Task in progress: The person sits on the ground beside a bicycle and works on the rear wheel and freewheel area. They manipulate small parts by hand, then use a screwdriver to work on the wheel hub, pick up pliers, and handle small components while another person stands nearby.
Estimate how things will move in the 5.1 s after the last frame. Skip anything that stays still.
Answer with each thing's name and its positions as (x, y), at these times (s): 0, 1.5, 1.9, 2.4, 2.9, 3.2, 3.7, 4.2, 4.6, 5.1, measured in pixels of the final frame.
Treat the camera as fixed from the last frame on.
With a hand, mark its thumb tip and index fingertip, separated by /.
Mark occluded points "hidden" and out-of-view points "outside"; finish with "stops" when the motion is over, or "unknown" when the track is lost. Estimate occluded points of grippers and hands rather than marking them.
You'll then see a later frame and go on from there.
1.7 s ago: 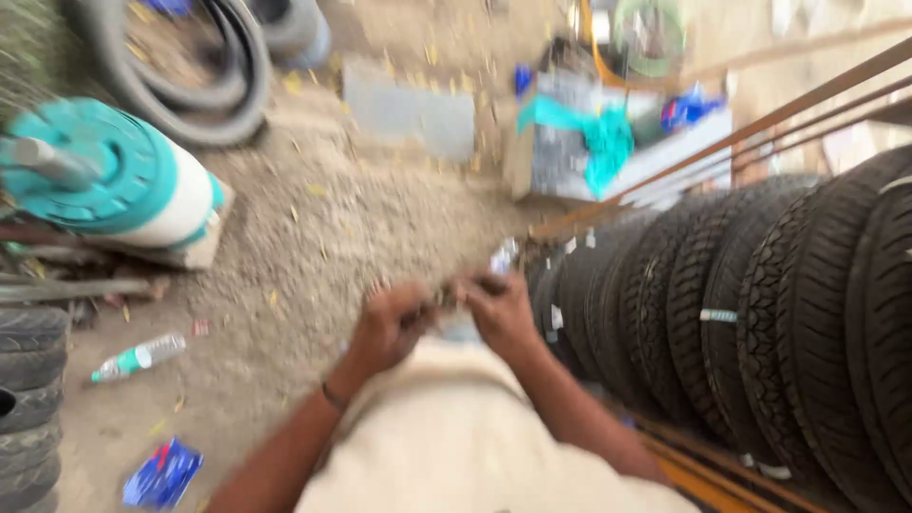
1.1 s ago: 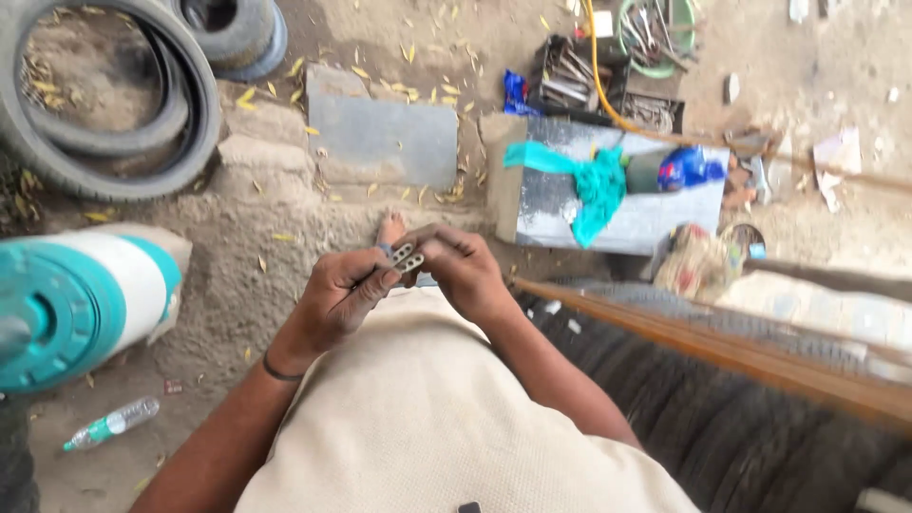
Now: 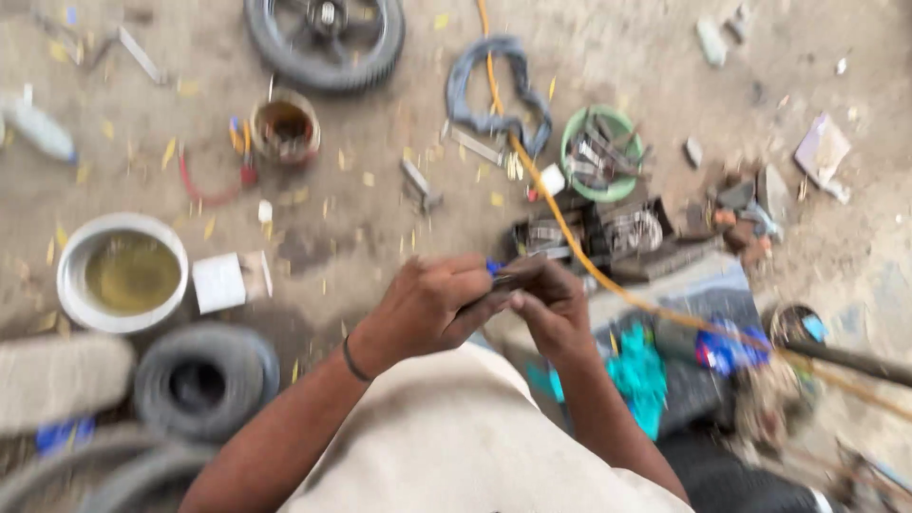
small metal clamp with bolt: (503, 284) outside outside outside outside outside outside outside outside outside
left hand: (502, 301)/(470, 301) outside outside outside outside outside outside outside outside outside
right hand: (511, 295)/(508, 274) outside outside outside outside outside outside outside outside outside

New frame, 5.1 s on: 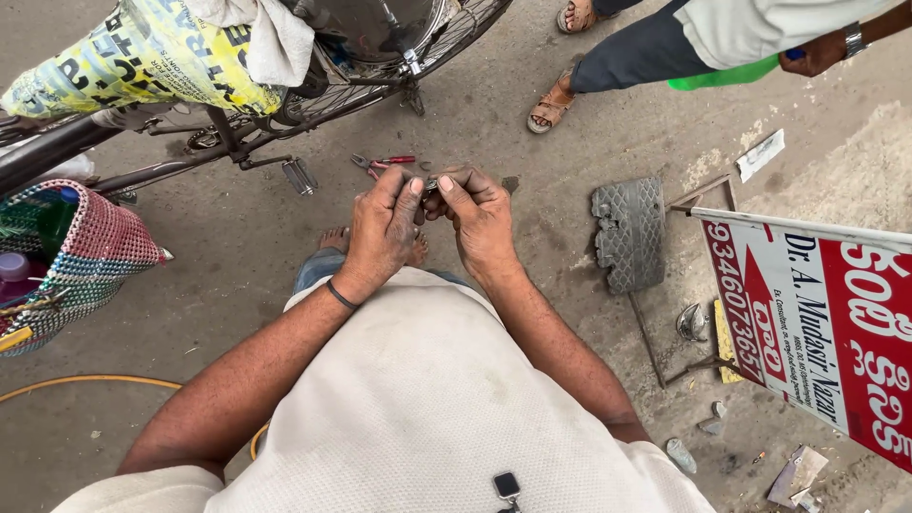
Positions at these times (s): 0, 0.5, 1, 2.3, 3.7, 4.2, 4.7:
small metal clamp with bolt: (430, 187) (418, 207) (450, 217) hidden hidden hidden hidden
left hand: (422, 183)/(414, 198) (413, 190)/(420, 213) (449, 230)/(441, 224) (681, 402)/(647, 384) unknown
right hand: (444, 181)/(437, 185) (445, 198)/(448, 193) (460, 206)/(465, 210) (502, 234)/(491, 237) (486, 171)/(490, 167) (423, 152)/(430, 145) (428, 143)/(435, 140)

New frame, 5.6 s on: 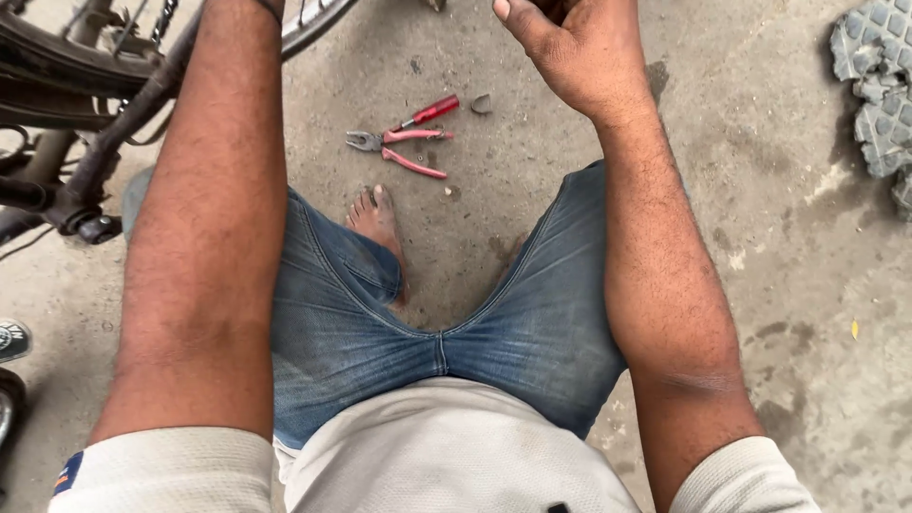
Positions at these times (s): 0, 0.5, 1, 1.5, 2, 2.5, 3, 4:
right hand: (508, 8)/(525, 9) (514, 13)/(527, 10) outside outside (517, 5)/outside (510, 7)/(532, 8) (510, 6)/(532, 13) outside

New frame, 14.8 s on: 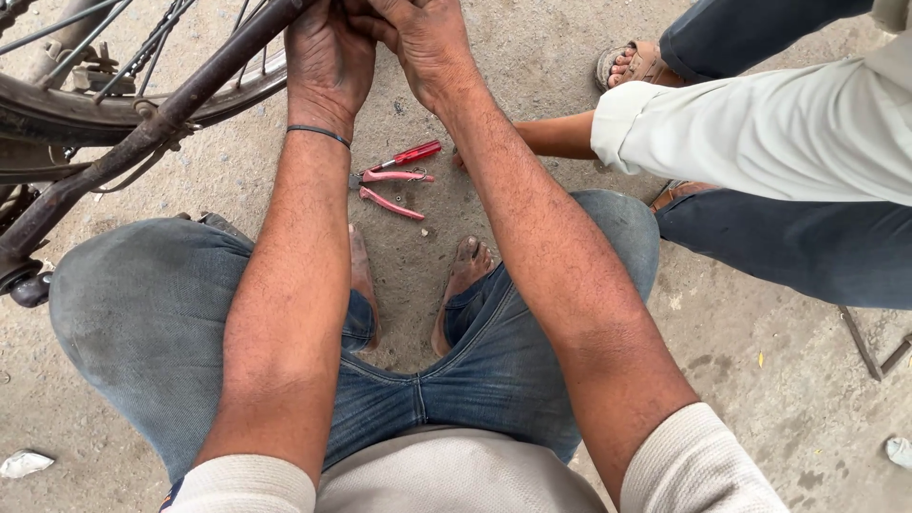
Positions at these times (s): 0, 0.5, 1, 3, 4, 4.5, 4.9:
red-handled screwdriver: (412, 154) (412, 154) (412, 154) (398, 163) outside outside outside
left hand: outside outside (387, 9)/(395, 30) outside outside outside outside
right hand: outside outside (431, 1)/(430, 12) (415, 177)/(417, 164) (450, 12)/outside (449, 33)/(434, 2) (458, 33)/(440, 7)

